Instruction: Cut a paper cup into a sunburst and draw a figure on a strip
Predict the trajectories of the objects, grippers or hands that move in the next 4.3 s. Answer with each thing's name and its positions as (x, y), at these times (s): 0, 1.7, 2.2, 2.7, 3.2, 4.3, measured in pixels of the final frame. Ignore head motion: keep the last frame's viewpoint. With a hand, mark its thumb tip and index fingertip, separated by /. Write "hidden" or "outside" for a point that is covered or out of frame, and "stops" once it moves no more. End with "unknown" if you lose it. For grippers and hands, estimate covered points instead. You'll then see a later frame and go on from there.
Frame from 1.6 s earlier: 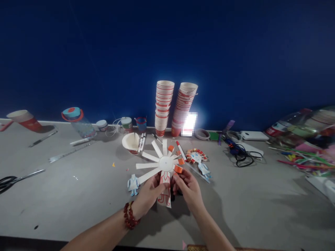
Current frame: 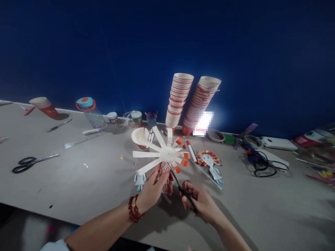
paper cup sunburst with red figure drawing: (167, 155) (173, 159) (176, 161) (176, 161) (174, 160) (173, 159)
left hand: (170, 171)/(172, 172) (173, 174)/(174, 177) (174, 174)/(174, 180) (175, 174)/(174, 180) (174, 172)/(174, 179) (171, 169)/(172, 178)

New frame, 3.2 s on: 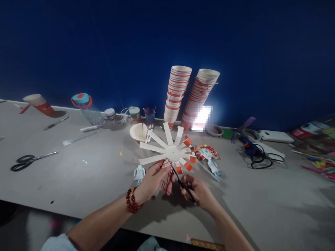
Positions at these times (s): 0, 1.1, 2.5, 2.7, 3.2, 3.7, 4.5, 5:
paper cup sunburst with red figure drawing: (172, 154) (171, 153) (167, 150) stops
left hand: (173, 166)/(172, 172) (169, 163)/(170, 171) (166, 162)/(169, 172) (166, 162)/(170, 174) (163, 161)/(167, 158) (164, 162)/(167, 160) stops
right hand: (179, 189)/(186, 190) (180, 190)/(187, 190) (178, 192)/(191, 194) (179, 192)/(192, 193) (180, 194)/(190, 196) (181, 193)/(194, 195) stops

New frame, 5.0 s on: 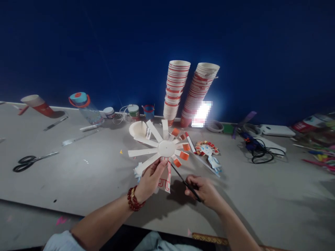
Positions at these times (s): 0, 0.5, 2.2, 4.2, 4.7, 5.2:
paper cup sunburst with red figure drawing: (166, 149) (163, 148) (162, 150) (173, 161) hidden hidden
black-handled scissors: (187, 184) (184, 186) (185, 186) (193, 178) (190, 177) (186, 179)
left hand: (165, 161)/(167, 160) (165, 159)/(167, 159) (165, 160)/(165, 165) (172, 173)/(175, 169) unknown
right hand: (183, 191)/(195, 190) (178, 191)/(189, 193) (178, 186)/(190, 192) (188, 173)/(192, 170) (189, 177)/(189, 176) (185, 179)/(185, 175)

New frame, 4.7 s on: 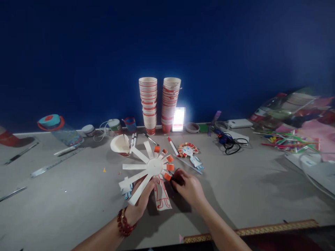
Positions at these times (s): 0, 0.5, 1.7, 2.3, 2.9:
black-handled scissors: (176, 181) (173, 184) (170, 185) stops
right hand: (175, 181)/(175, 179) (172, 184)/(172, 179) (198, 149)/(197, 150) (202, 132)/(208, 131) (211, 129)/(211, 132)

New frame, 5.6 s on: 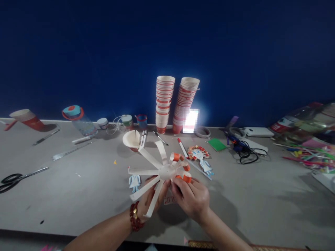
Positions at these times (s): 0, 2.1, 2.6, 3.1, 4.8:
paper cup sunburst with red figure drawing: (166, 172) (160, 170) (161, 167) (163, 164) (170, 171)
right hand: (174, 182)/(172, 181) (170, 177)/(169, 182) (184, 183)/(182, 183) (172, 176)/(169, 171) (175, 178)/(180, 182)

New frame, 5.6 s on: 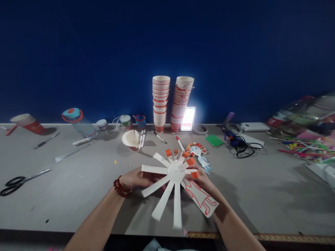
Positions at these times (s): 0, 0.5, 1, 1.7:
paper cup sunburst with red figure drawing: (176, 172) (170, 175) (158, 163) hidden
left hand: (155, 181)/(164, 172) (161, 180)/(168, 171) (160, 163)/(160, 167) unknown

